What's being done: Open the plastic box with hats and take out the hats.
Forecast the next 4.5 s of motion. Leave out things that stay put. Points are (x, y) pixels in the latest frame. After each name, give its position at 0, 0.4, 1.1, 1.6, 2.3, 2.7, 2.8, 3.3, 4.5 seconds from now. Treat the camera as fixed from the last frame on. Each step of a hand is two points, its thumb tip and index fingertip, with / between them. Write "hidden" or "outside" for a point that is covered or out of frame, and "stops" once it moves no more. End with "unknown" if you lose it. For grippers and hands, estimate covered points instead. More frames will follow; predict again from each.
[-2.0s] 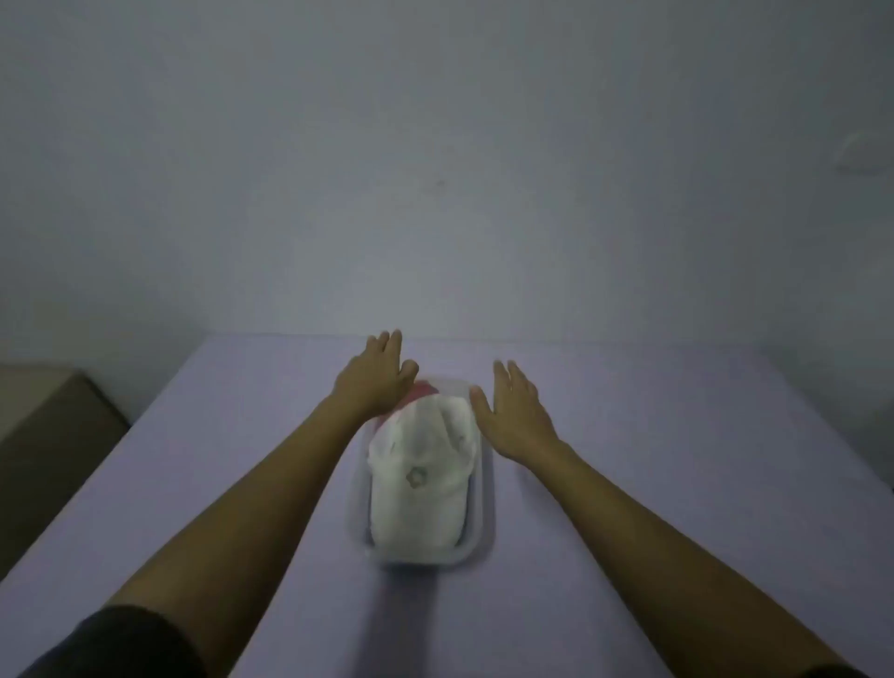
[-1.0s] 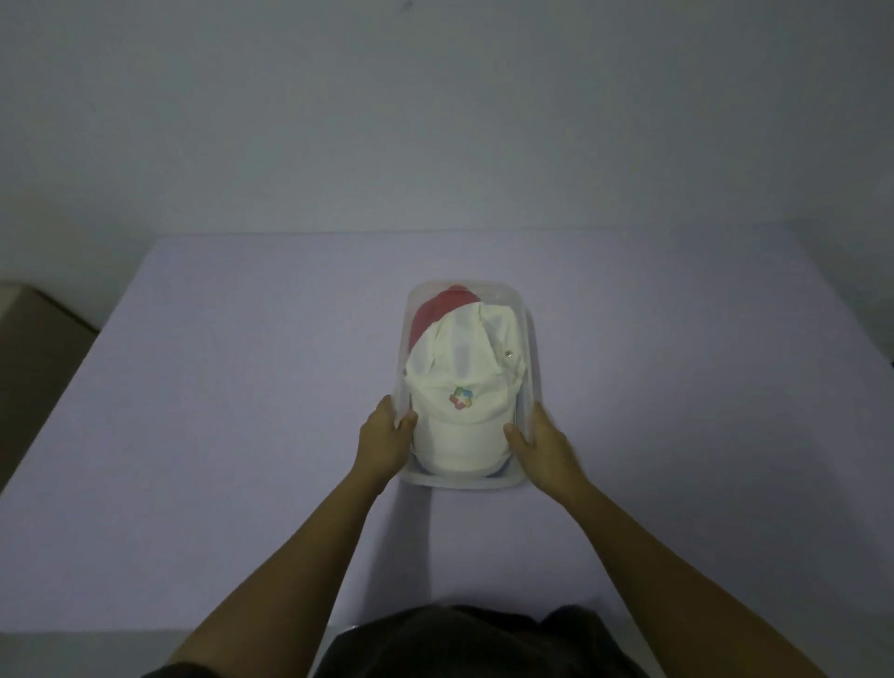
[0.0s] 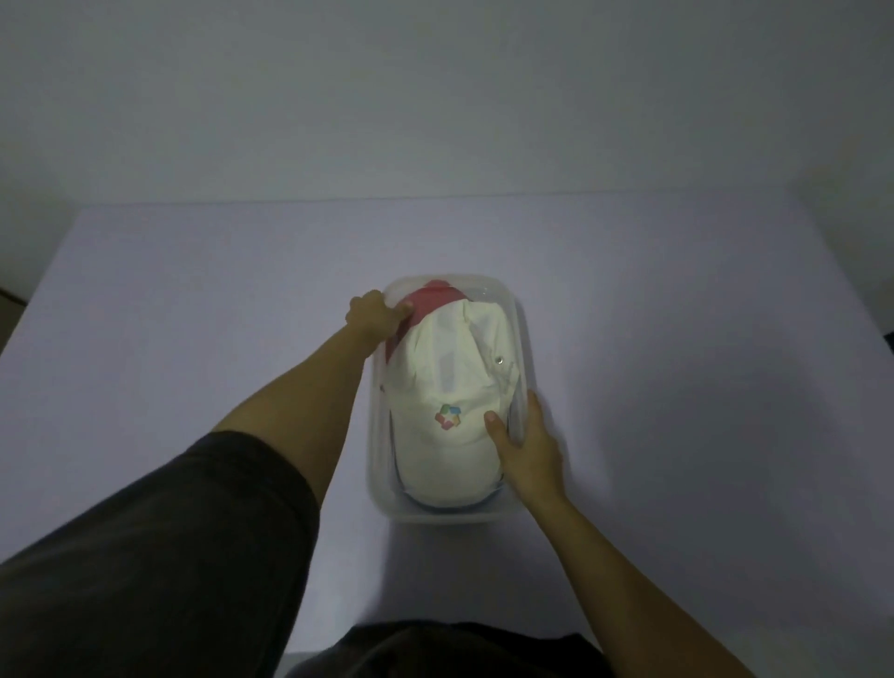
left hand: (411, 302)/(380, 303) (406, 293)/(390, 296) (420, 298)/(387, 295) (421, 305)/(389, 299) (418, 302)/(393, 300) (436, 350)/(433, 327) (464, 393)/(463, 370) (519, 518)/(488, 408) (491, 519)/(475, 427)
right hand: (489, 411)/(529, 387) (489, 411)/(530, 388) (487, 411)/(531, 386) (485, 411)/(530, 386) (487, 424)/(524, 392) (477, 537)/(499, 453) (482, 515)/(499, 455) (495, 504)/(505, 468) (488, 501)/(491, 444)

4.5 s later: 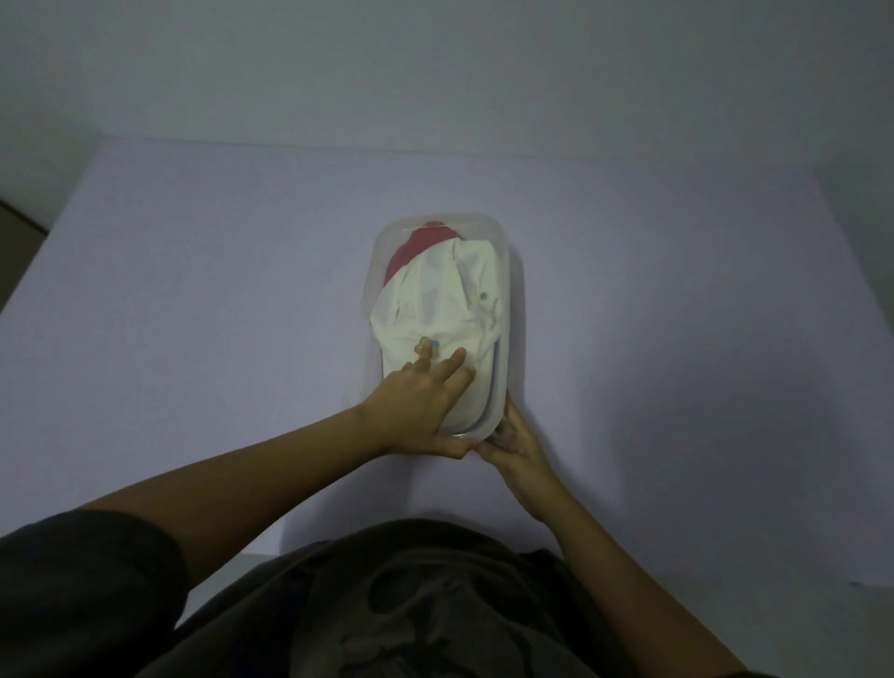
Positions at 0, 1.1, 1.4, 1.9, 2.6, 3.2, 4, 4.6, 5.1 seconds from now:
clear plastic box: (440, 335) (444, 341) (448, 344) (450, 345) (452, 346) (445, 365) stops
clear plastic lid: (437, 330) (442, 335) (446, 339) (448, 340) (449, 341) (442, 360) (443, 358) (439, 349) (518, 274)
white cap with colorful logo: (437, 330) (437, 330) (437, 330) (437, 330) (437, 330) (432, 366) stops
red cap with black patch: (418, 245) (418, 245) (418, 245) (418, 245) (418, 245) (489, 281) stops
left hand: (474, 446)/(468, 364) (396, 388)/(354, 375) (401, 385)/(361, 391) (403, 387)/(364, 390) (398, 387)/(361, 383) (355, 357)/(336, 353) (344, 348)/(309, 356) (329, 345)/(307, 358) (406, 306)/(379, 313)
right hand: (474, 433)/(482, 384) (488, 405)/(494, 391) (475, 404)/(492, 397) (468, 404)/(510, 379) (464, 413)/(520, 371) (461, 374)/(514, 302) (449, 376)/(514, 300) (506, 332)/(553, 339) (542, 314)/(609, 303)

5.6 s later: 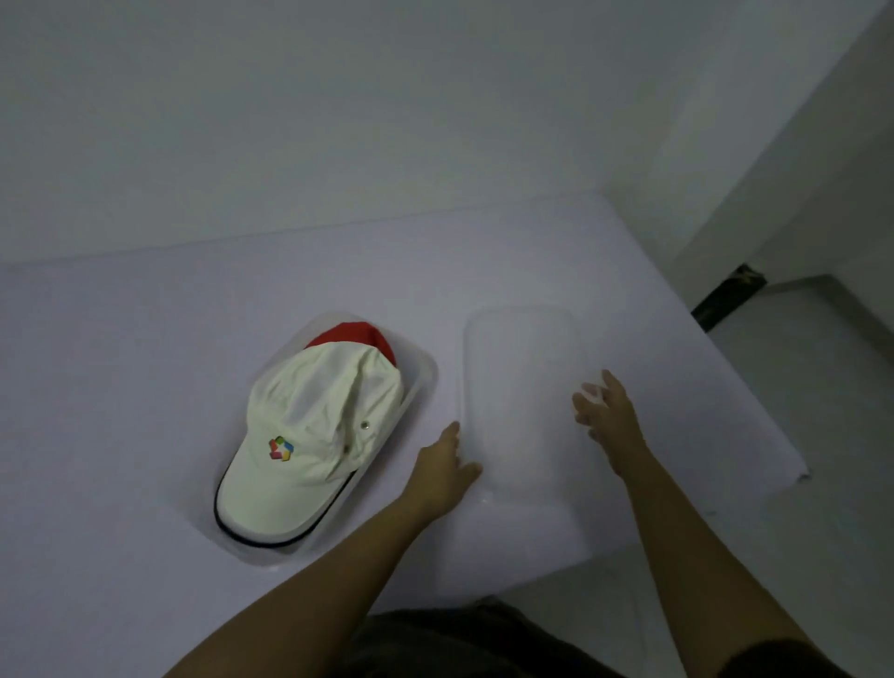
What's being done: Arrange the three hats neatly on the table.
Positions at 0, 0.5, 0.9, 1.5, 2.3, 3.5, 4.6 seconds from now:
clear plastic box: (310, 439) (310, 439) (310, 439) (310, 439) (344, 422) (354, 421) (354, 421)
clear plastic lid: (529, 403) (559, 389) stops
white cap with colorful logo: (300, 436) (300, 436) (300, 436) (300, 436) (337, 422) (337, 422) (214, 426)
red cap with black patch: (356, 338) (356, 338) (356, 338) (356, 338) (299, 338) (367, 405) (367, 405)
left hand: (484, 462)/(456, 421) (529, 465)/(512, 425) (531, 454)/(519, 419) (257, 379)/(251, 373) (245, 438)/(249, 431) (290, 395)/(295, 389) (158, 409)/(143, 401)
right hand: (579, 395)/(601, 378) (610, 379)/(626, 367) (615, 386)/(629, 375) (368, 443)/(388, 408) (395, 390)/(389, 359) (368, 376)/(407, 346) (229, 419)/(260, 360)

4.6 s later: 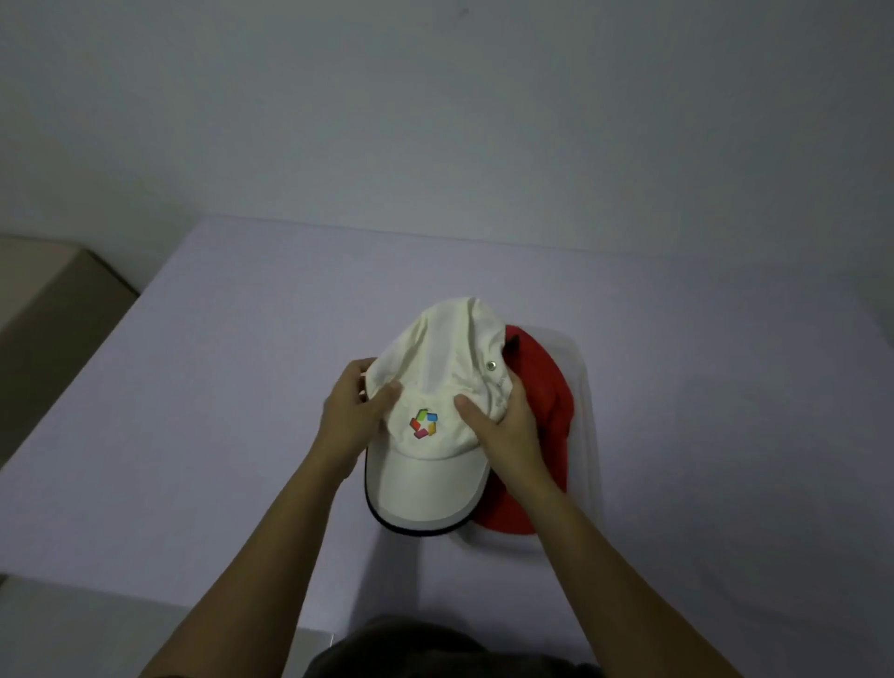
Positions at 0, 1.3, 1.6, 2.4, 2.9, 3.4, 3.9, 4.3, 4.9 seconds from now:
white cap with colorful logo: (432, 410) (354, 363) stops
red cap with black patch: (532, 426) (532, 426) (532, 426) (510, 429) (520, 404) (432, 387) (330, 464) (295, 445) (229, 430)
left hand: (390, 379)/(378, 366) (314, 352)/(300, 328) (402, 343)/(405, 329) (511, 406)/(482, 387) (512, 357)/(494, 356) (377, 329)/(372, 325) (320, 426)/(307, 409) (268, 408)/(262, 403) (198, 387)/(200, 375)
right hand: (445, 408)/(477, 362) (369, 372)/(398, 329) (497, 355)/(513, 332) (523, 396)/(541, 397) (537, 379)/(570, 353) (426, 344)/(447, 336) (353, 414)/(372, 410) (303, 413)/(335, 382) (315, 441)/(325, 392)

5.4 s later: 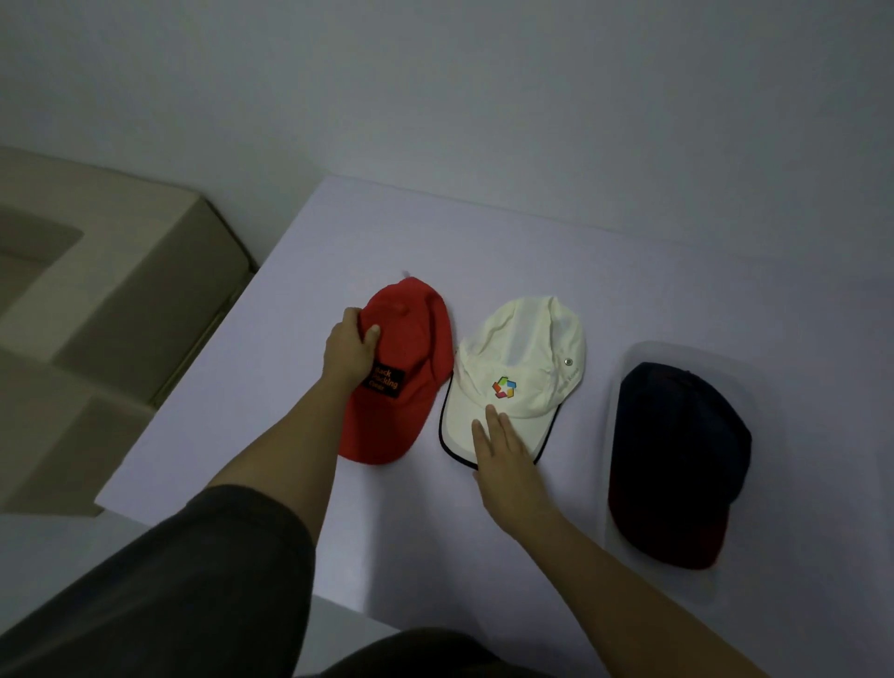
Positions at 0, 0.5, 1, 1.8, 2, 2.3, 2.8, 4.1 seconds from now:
navy cap with maroon brim: (679, 460) (679, 460) (677, 462) (693, 480) (714, 480) (692, 443) (486, 494) (481, 504)
left hand: (377, 326)/(364, 323) (429, 297)/(405, 276) (669, 456)/(656, 425) (710, 459)/(686, 472) (712, 431)/(699, 463) (670, 390)/(626, 371) (449, 452)/(435, 442) (448, 426)/(451, 444)
right hand: (486, 521)/(480, 451) (544, 396)/(552, 362) (695, 466)/(728, 454) (728, 442)/(740, 454) (763, 432)/(770, 443) (751, 420)/(826, 406) (509, 508)/(540, 449) (506, 455)/(518, 452)

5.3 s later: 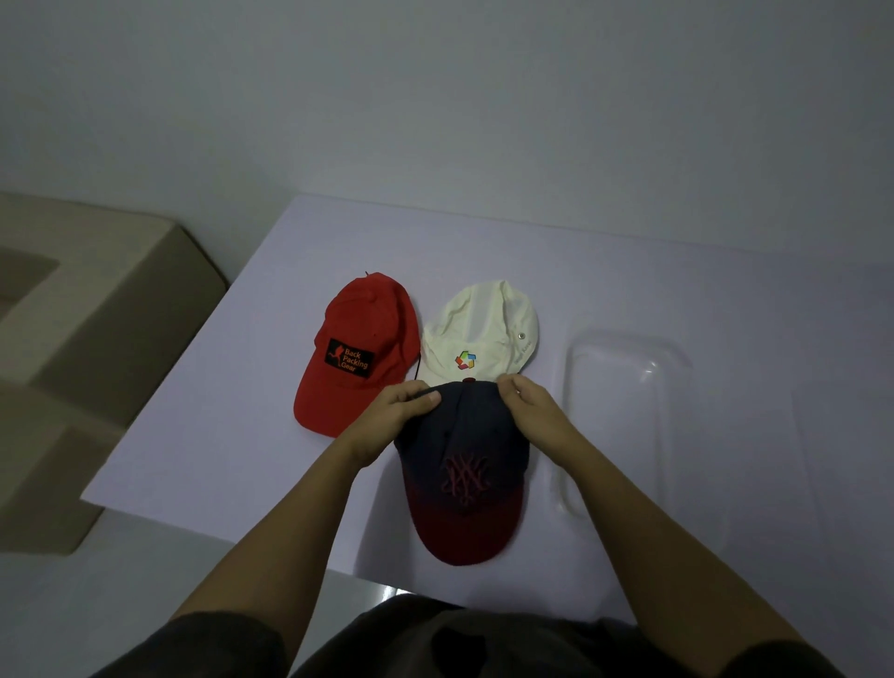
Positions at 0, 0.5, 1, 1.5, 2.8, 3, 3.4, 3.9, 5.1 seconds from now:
navy cap with maroon brim: (464, 468) (456, 462) (460, 473) (449, 467) (450, 472) (448, 472) (443, 472) (442, 467) (673, 435)
left hand: (443, 399)/(440, 416) (417, 385)/(416, 409) (411, 422)/(417, 412) (397, 406)/(403, 413) (424, 408)/(432, 404) (434, 407)/(431, 417) (429, 404)/(426, 414) (417, 436)/(411, 422) (632, 402)/(630, 383)
right hand: (496, 373)/(491, 401) (499, 398)/(492, 415) (499, 402)/(498, 426) (504, 396)/(498, 414) (466, 412)/(466, 417) (465, 413)/(463, 416) (462, 423)/(463, 427) (464, 412)/(460, 395) (717, 405)/(724, 363)

